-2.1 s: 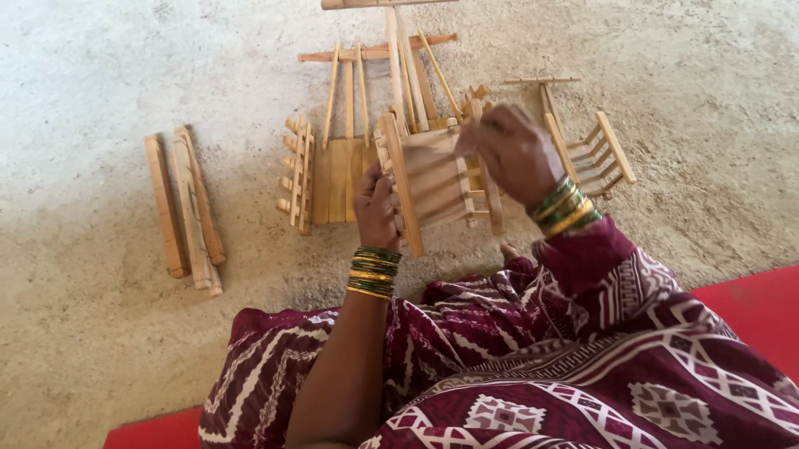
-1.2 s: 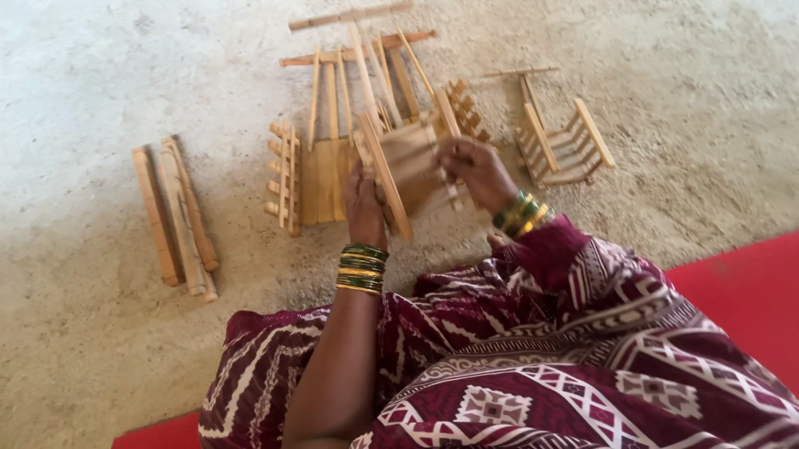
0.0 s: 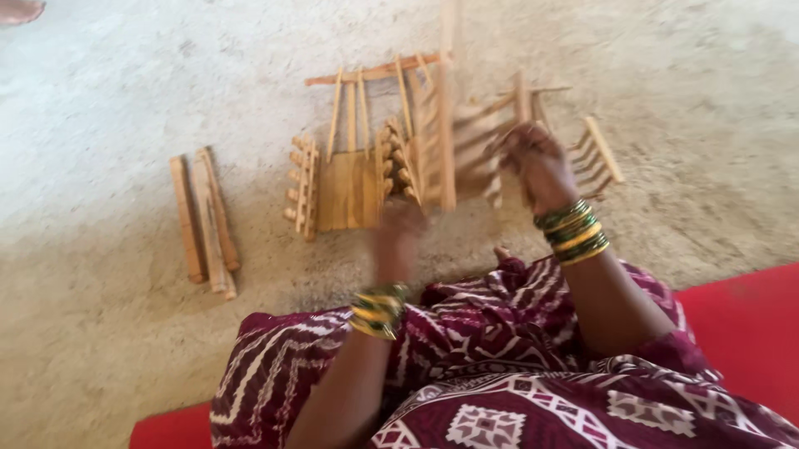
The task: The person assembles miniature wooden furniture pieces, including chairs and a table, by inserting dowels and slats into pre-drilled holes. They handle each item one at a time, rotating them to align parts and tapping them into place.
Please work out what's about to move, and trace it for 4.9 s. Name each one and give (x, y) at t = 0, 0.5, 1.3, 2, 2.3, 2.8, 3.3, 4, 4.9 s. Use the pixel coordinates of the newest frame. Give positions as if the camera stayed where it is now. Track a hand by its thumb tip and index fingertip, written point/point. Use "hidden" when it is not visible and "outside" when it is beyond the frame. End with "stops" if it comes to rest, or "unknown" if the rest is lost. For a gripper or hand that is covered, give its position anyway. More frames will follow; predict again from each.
miniature wooden cart with railed sides and T-shaped yoke: (472, 156) (419, 190) (418, 183) (430, 173) (431, 180) (409, 167) (405, 165) (397, 170) (411, 167)
small reddish sandpaper piece: hidden (451, 165) (455, 190) (436, 203) (429, 209) (417, 218) (438, 185) (451, 191) (432, 222)
left hand: (424, 200)/(424, 204) (399, 183)/(383, 188) (389, 166)/(381, 168) (427, 174)/(403, 166) (423, 177)/(410, 175) (376, 165)/(375, 166) (370, 167)/(368, 163) (349, 167)/(363, 173) (352, 169)/(371, 161)
right hand: (509, 141)/(503, 135) (473, 158)/(464, 162) (452, 201)/(454, 198) (427, 171)/(429, 162) (436, 178)/(438, 167) (426, 223)/(417, 212) (432, 204)/(428, 195) (453, 201)/(450, 196) (439, 214)/(446, 214)

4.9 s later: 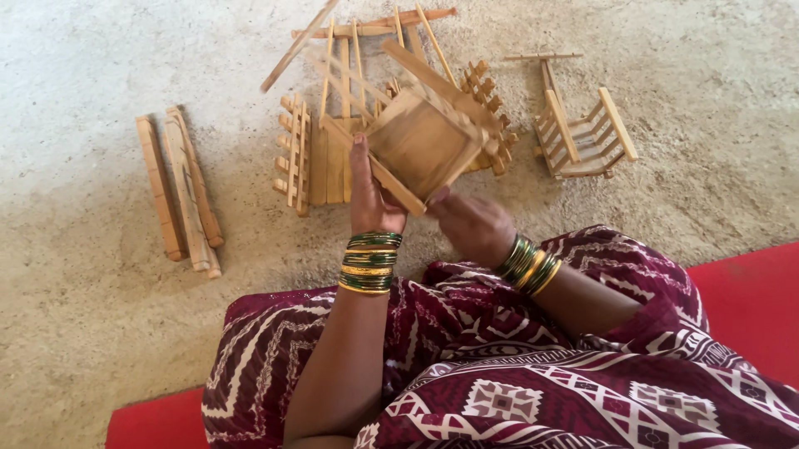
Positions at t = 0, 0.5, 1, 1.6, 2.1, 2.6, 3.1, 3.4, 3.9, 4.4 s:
miniature wooden cart with railed sides and T-shaped yoke: (421, 137) (418, 141) (417, 142) (414, 143) (407, 144) (433, 151) (436, 162) (455, 181) (458, 189) (461, 194)
small reddish sandpaper piece: (437, 198) (431, 201) (428, 204) (441, 193) (474, 158) (492, 139) (509, 119) (511, 62) (489, 82) (514, 56)
left hand: (357, 137)/(373, 128) (351, 128)/(372, 139) (352, 144)/(372, 139) (353, 143)/(375, 130) (363, 135)/(368, 151) (389, 137)/(389, 147) (406, 150)/(397, 138) (432, 165)/(418, 141) (433, 174)/(425, 152) (446, 185)/(415, 149)
right hand: (445, 190)/(452, 190) (433, 200)/(431, 200) (436, 217)/(427, 210) (451, 184)/(441, 184) (481, 156)/(479, 157) (492, 140)/(489, 136) (523, 111)/(517, 113) (520, 50)/(516, 57) (495, 83)/(494, 83) (512, 62)/(511, 67)

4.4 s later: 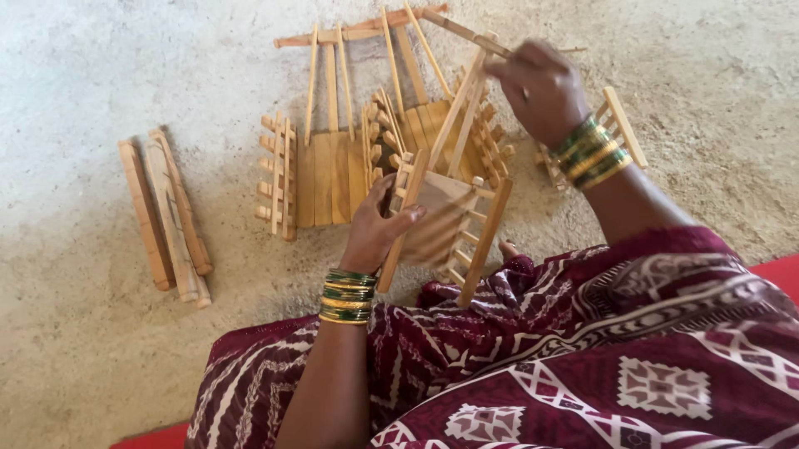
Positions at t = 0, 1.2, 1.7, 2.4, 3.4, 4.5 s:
miniature wooden cart with railed sides and T-shaped yoke: (442, 220) (440, 215) (452, 224) (455, 227) (446, 213) (443, 195)
small reddish sandpaper piece: (494, 67) (479, 37) (446, 20) (432, 14) hidden hidden
right hand: (492, 74)/(492, 79) (497, 45)/(484, 46) (477, 27)/(463, 38) (450, 23)/(438, 29) (420, 129)/(412, 139) (423, 173)/(422, 176)

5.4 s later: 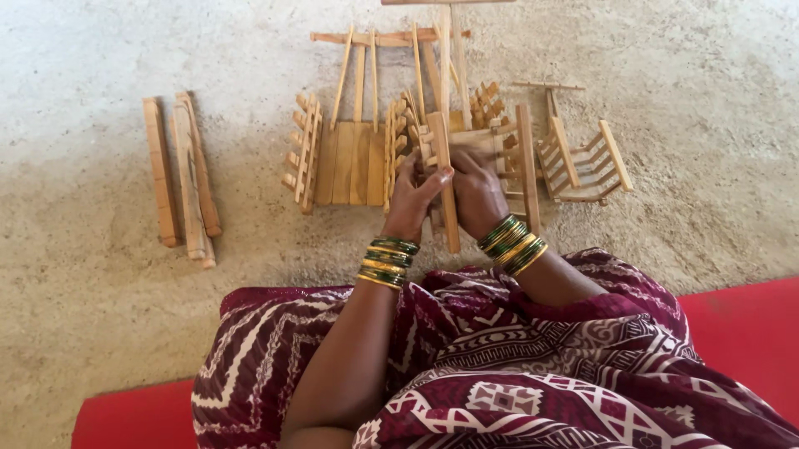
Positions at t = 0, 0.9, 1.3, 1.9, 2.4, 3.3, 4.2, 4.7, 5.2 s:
miniature wooden cart with railed sides and T-shaped yoke: (474, 156) (456, 155) (432, 145) (439, 149) (434, 147) (426, 150) (436, 175) (430, 176) (433, 182)
small reddish sandpaper piece: hidden hidden hidden hidden (439, 208) (441, 207) (495, 163) (482, 148) (496, 134)
left hand: (445, 170)/(425, 150) (426, 160)/(406, 145) (396, 147)/(380, 134) (382, 149)/(388, 148) (373, 154)/(386, 146) (363, 146)/(375, 143) (406, 189)/(401, 160) (395, 200)/(398, 162) (396, 206)/(399, 169)
right hand: (439, 182)/(437, 174) (456, 208)/(451, 196) (465, 206)/(460, 197) (448, 215)/(443, 198) (444, 213)/(441, 205) (445, 209)/(451, 208) (504, 155)/(507, 148) (494, 145)/(489, 144) (498, 139)/(496, 131)

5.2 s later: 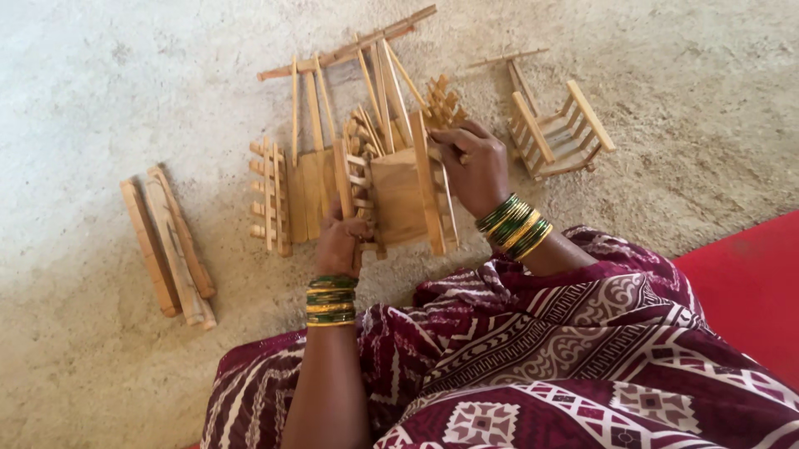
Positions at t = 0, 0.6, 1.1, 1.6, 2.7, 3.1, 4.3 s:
miniature wooden cart with railed sides and T-shaped yoke: (397, 193) (381, 187) (372, 181) (381, 183) (423, 173) (424, 174) (425, 193)
small reddish sandpaper piece: (436, 137) (427, 174) (435, 170) (430, 174) hidden hidden hidden
left hand: (365, 228)/(360, 189) (351, 225)/(340, 181) (342, 213)/(331, 177) (351, 220)/(345, 182) (370, 193)/(374, 171) (408, 214)/(394, 190) (405, 215)/(387, 174)
right hand: (439, 142)/(435, 134) (433, 158)/(426, 168) (444, 168)/(431, 174) (436, 166)/(432, 169) (472, 140)/(467, 139) (475, 114)/(465, 117) (392, 182)/(381, 182)

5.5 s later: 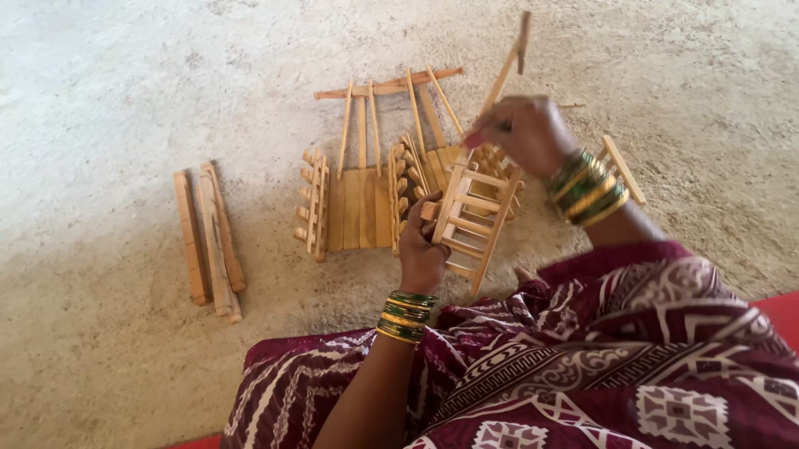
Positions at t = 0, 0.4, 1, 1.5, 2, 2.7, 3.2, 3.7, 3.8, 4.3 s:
small reddish sandpaper piece: (473, 140) (472, 150) (471, 148) (466, 158) (535, 66) (481, 48) (512, 56) hidden hidden hidden
left hand: (450, 242)/(437, 193) (451, 235)/(440, 194) (440, 252)/(438, 202) (436, 254)/(436, 208) (436, 253)/(436, 209) (435, 253)/(437, 213) (433, 256)/(434, 209) (433, 251)/(434, 212) (434, 252)/(434, 213) (425, 250)/(425, 213)
right hand: (480, 123)/(478, 135) (478, 142)/(474, 146) (482, 149)/(471, 145) (475, 147)/(463, 154) (538, 58)/(533, 64) (487, 51)/(490, 55) (519, 40)/(513, 47) (465, 151)/(462, 158) (481, 111)/(479, 119) (469, 163)/(471, 173)

